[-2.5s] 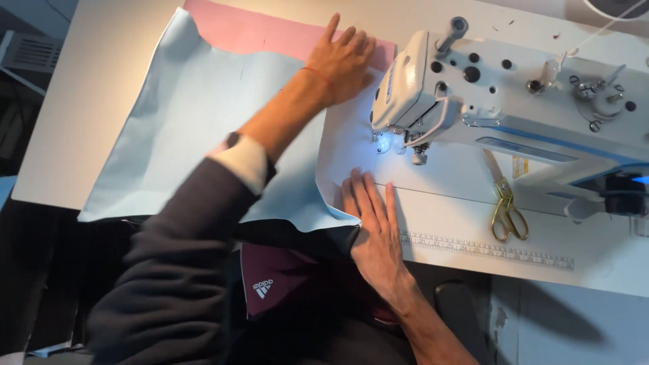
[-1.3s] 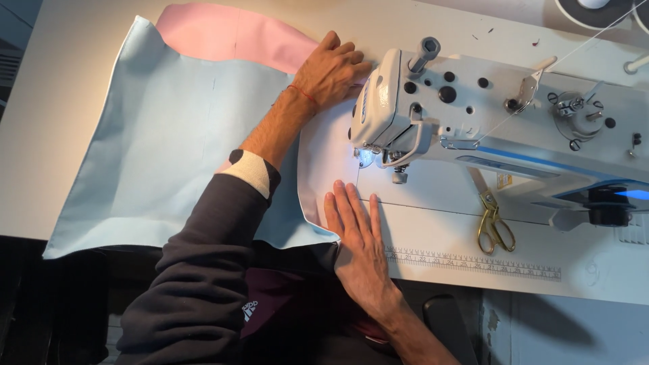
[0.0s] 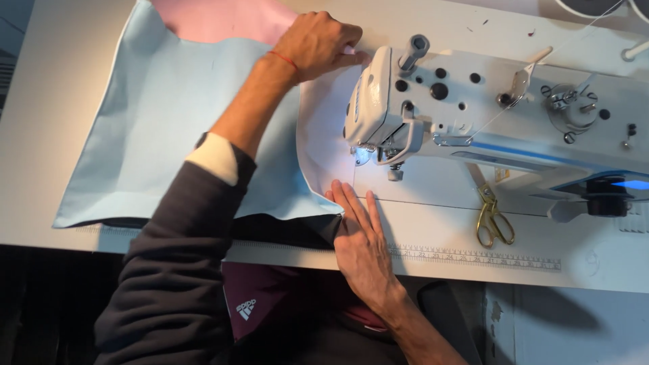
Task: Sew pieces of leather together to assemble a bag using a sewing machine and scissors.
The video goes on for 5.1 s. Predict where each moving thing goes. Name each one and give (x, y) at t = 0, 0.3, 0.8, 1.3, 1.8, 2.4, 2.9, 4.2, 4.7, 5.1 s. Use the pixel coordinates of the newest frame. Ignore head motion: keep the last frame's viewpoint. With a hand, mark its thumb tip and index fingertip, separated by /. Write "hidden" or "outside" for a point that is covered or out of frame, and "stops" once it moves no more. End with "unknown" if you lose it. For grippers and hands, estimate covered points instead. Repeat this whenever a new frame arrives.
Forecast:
blue, pink and black leather bag: (198, 117) (194, 136) (213, 143) (211, 145) (210, 136) (209, 108) (209, 89) (197, 96) (219, 103) (210, 103)
left hand: (366, 58)/(339, 49) (342, 102)/(345, 90) (345, 117)/(344, 106) (345, 117)/(344, 108) (344, 106)/(348, 94) (347, 83)/(342, 79) (351, 66)/(343, 66) (296, 105)/(296, 94) (331, 86)/(332, 90) (340, 145)/(334, 100)
right hand: (343, 235)/(336, 209) (343, 245)/(346, 246) (346, 272)/(339, 242) (341, 271)/(341, 252) (338, 267)/(337, 241) (330, 247)/(339, 214) (323, 236)/(341, 193) (324, 221)/(346, 187) (351, 224)/(358, 196) (342, 222)/(352, 187)

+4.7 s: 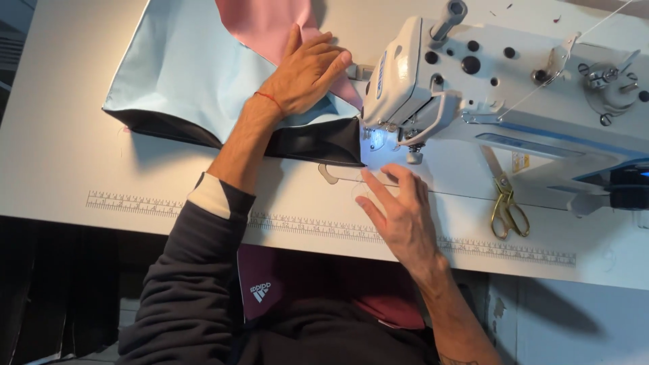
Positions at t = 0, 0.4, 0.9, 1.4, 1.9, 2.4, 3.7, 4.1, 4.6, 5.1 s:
blue, pink and black leather bag: (228, 71) (220, 70) (216, 70) (213, 72) (215, 72) (215, 70) (211, 57) (214, 57) (213, 57) (212, 47)
left hand: (344, 57)/(343, 65) (351, 119)/(345, 74) (335, 116)/(338, 86) (359, 145)/(342, 89) (352, 143)/(353, 68) (358, 136)/(355, 76) (351, 114)/(352, 69) (352, 113)/(350, 67) (351, 112)/(349, 67) (351, 108)/(349, 60)
right hand: (359, 201)/(367, 172) (350, 197)/(362, 163) (350, 190)/(365, 158) (351, 195)/(361, 166) (355, 200)/(366, 168) (349, 197)/(363, 160) (415, 209)/(433, 178) (504, 209)/(551, 191) (516, 204)/(536, 196) (457, 190)/(479, 160)

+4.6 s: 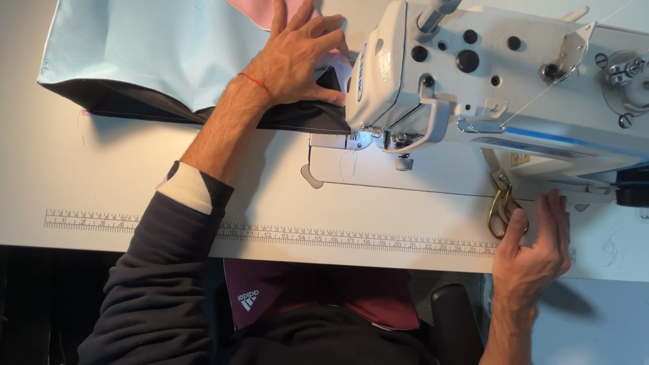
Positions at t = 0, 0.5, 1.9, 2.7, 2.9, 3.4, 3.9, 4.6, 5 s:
blue, pink and black leather bag: (185, 46) (183, 34) (52, 106) (42, 103) (41, 101) (28, 113) (81, 123) (103, 134) (77, 178)
gold-handled scissors: (501, 186) hidden (396, 255) (194, 168) (194, 171) (270, 216) (470, 211) outside outside
left hand: (342, 106)/(340, 57) (342, 103)/(340, 48) (235, 101)/(192, 55) (227, 98)/(182, 55) (227, 100)/(186, 55) (218, 163)/(197, 104) (184, 191)/(181, 170) outside outside
right hand: (518, 209)/(539, 200) (455, 195)/(481, 164) (390, 294)/(379, 269) (263, 157)/(253, 191) (264, 162)/(256, 190) (320, 220)/(323, 232) (480, 241)/(493, 213) (265, 187)/(249, 143) (258, 151)/(268, 114)

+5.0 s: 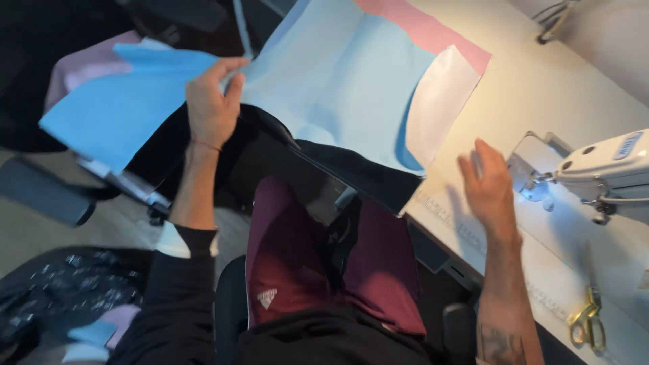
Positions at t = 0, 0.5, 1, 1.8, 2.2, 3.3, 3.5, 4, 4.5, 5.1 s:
blue, pink and black leather bag: (365, 91) (338, 140) (335, 146) (330, 189) (335, 195) (338, 201) (345, 202) (343, 201) stops
gold-handled scissors: (591, 298) (591, 298) (591, 298) (591, 298) (573, 292) (552, 285) (526, 266) (520, 205) (514, 191) (519, 195)
left hand: (243, 73)/(243, 60) (241, 214)/(241, 207) (250, 230)/(235, 219) (424, 164)/(404, 132) (433, 167)/(429, 128) (473, 182)/(475, 170) (483, 181)/(480, 166) (485, 172)/(474, 159) (480, 173)/(476, 161) (483, 180)/(480, 168)
right hand: (461, 158)/(480, 141) (431, 92)/(438, 89) (422, 64)/(425, 63) (488, 130)/(498, 121) (526, 228)/(535, 205) (557, 329)/(590, 308) (519, 297)/(538, 263) (502, 242)/(529, 208) (493, 227)/(520, 192) (499, 231)/(525, 197)

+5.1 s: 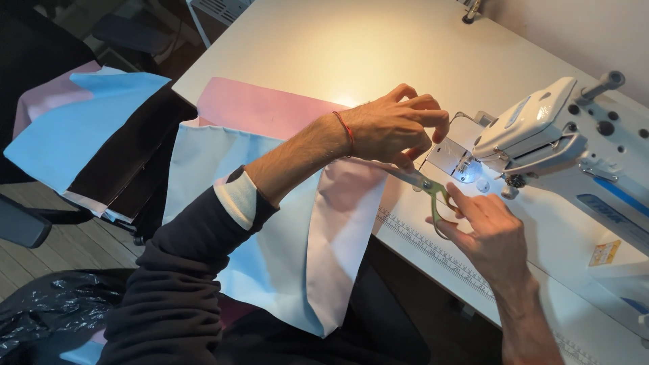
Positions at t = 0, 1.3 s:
gold-handled scissors: (426, 185) (499, 269)
left hand: (406, 174)/(400, 163) (408, 72)/(423, 42)
right hand: (432, 223)/(449, 185) (488, 311)/(504, 278)

